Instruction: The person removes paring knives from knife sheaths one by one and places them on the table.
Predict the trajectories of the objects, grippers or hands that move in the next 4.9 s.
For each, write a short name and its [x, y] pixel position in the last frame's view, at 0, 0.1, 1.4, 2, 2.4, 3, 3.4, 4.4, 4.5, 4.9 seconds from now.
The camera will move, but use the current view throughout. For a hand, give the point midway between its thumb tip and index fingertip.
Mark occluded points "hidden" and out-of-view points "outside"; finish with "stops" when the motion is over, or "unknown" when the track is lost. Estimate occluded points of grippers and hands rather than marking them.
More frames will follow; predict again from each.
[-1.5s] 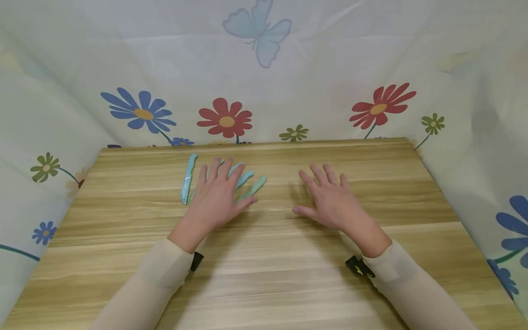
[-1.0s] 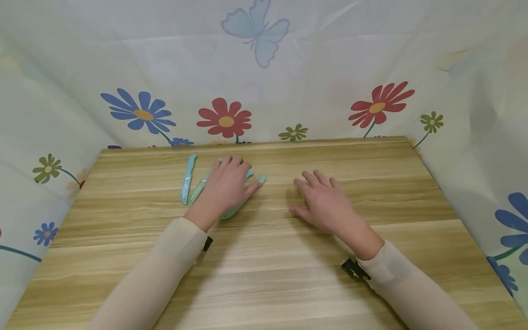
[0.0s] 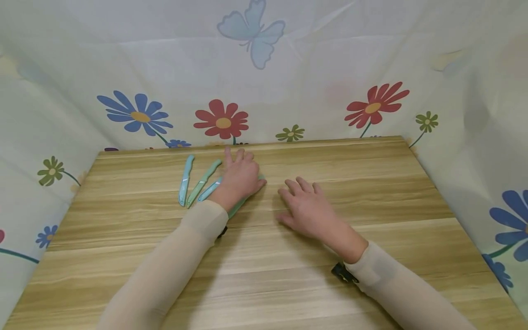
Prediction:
green paring knife with white blade: [248, 195] [249, 195] [259, 195] [261, 194] [264, 192] [269, 180] [265, 179] [264, 170] [263, 170] [259, 169]
green knife sheath: [236, 209] [236, 209] [265, 210] [268, 206] [274, 204] [285, 192] [286, 187] [288, 178] [287, 176] [283, 170]
left hand: [255, 178] [255, 178] [247, 177] [246, 176] [248, 178] [251, 171] [250, 162] [242, 160] [241, 160] [237, 163]
right hand: [274, 203] [272, 204] [263, 212] [269, 214] [274, 212] [282, 199] [282, 194] [287, 181] [287, 179] [286, 172]

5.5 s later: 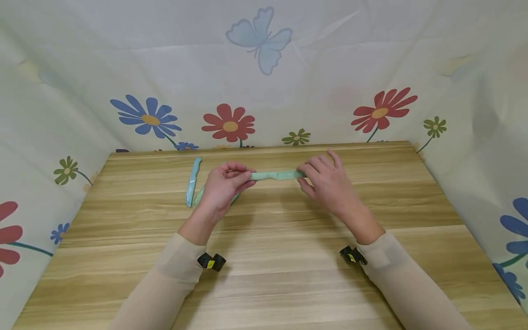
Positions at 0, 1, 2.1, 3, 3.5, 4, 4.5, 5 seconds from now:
green paring knife with white blade: [266, 175] [265, 180] [267, 181] [269, 182] [270, 183] [273, 188] stops
green knife sheath: [290, 175] [288, 180] [285, 181] [286, 181] [288, 183] [285, 188] stops
left hand: [244, 171] [245, 174] [261, 182] [259, 183] [258, 183] [262, 187] stops
right hand: [293, 174] [292, 179] [289, 180] [288, 182] [285, 182] [279, 186] [281, 188] [281, 191]

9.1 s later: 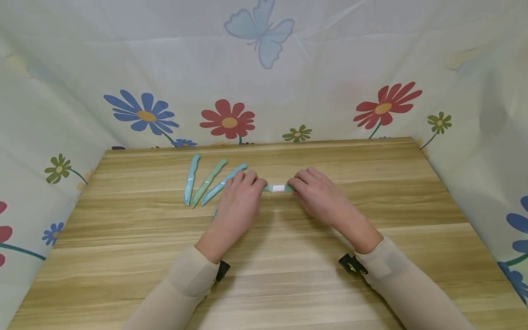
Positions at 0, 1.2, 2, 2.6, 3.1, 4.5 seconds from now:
green paring knife with white blade: [269, 188] [268, 188] [266, 187] [264, 187] [263, 185] [291, 186]
green knife sheath: [289, 188] [291, 187] [293, 186] [295, 186] [298, 184] [326, 181]
left hand: [257, 188] [255, 188] [253, 187] [250, 187] [250, 185] [282, 190]
right hand: [285, 189] [286, 189] [288, 187] [290, 186] [293, 185] [321, 185]

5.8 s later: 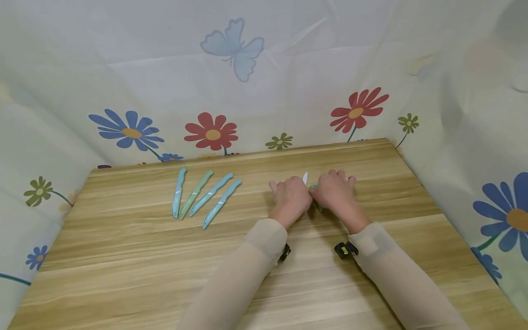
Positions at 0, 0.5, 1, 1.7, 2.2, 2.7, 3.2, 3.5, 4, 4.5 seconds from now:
green paring knife with white blade: [304, 183] [302, 185] [301, 186] [298, 188] [295, 194] stops
green knife sheath: [315, 192] [315, 201] stops
blue paring knife in sheath: [222, 203] [222, 203] [222, 203] [222, 203] [222, 203] [222, 203] [222, 203] [222, 203] [222, 203] [240, 183]
left hand: [297, 194] [297, 194] [298, 195] [297, 193] [289, 189] [268, 188] [242, 181] [235, 181] stops
right hand: [311, 189] [309, 192] [310, 192] [311, 191] [307, 185] [292, 185] [274, 195] [265, 201] [256, 205] [255, 206]

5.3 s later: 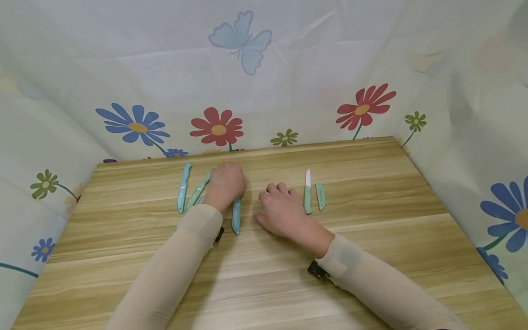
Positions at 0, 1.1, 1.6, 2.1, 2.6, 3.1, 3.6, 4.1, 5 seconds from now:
blue paring knife in sheath: [237, 210] [251, 205] [252, 201] [253, 191] [255, 186] [260, 182] [262, 180] [262, 182] [263, 185]
left hand: [234, 181] [233, 183] [235, 180] [235, 173] [233, 170] [237, 167] [233, 170] [231, 178] [231, 182]
right hand: [254, 206] [256, 220] [257, 215] [259, 207] [267, 200] [275, 194] [278, 187] [280, 183] [282, 184]

